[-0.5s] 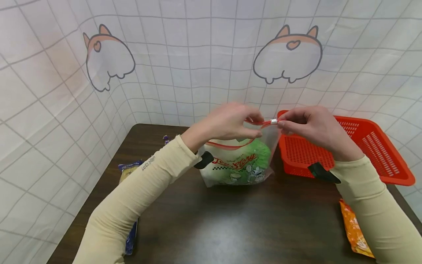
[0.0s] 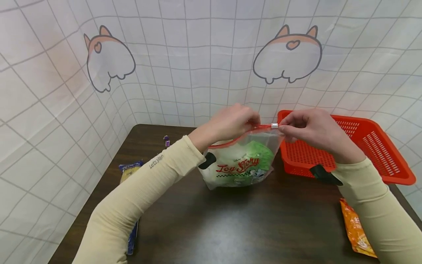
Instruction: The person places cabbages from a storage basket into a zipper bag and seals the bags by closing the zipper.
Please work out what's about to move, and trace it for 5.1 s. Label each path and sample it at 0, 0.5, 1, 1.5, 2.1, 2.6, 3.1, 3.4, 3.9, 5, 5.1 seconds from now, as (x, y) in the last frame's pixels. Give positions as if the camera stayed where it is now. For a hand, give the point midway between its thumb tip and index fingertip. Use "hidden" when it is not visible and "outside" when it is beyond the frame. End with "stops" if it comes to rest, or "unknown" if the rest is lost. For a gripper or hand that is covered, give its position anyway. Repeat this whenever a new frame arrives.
clear Toy Story zipper bag with cabbages: (240, 158) (237, 156) (238, 159) (243, 154) (246, 156) (246, 157) (248, 157) stops
left hand: (252, 128) (266, 126) (265, 130) (243, 129) (235, 129) (233, 129) (222, 132) (218, 133) (213, 137) (221, 129) (225, 131)
right hand: (276, 131) (269, 130) (271, 134) (288, 134) (296, 134) (298, 137) (298, 134) (298, 133) (299, 133) (281, 137) (276, 137)

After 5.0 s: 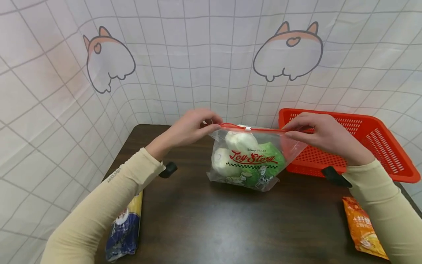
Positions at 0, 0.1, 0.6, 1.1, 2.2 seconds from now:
clear Toy Story zipper bag with cabbages: (251, 157) (251, 157) (247, 160) (246, 169) (253, 165)
left hand: (221, 128) (225, 130) (230, 140) (231, 134) (214, 130)
right hand: (281, 135) (277, 135) (269, 135) (270, 135) (290, 137)

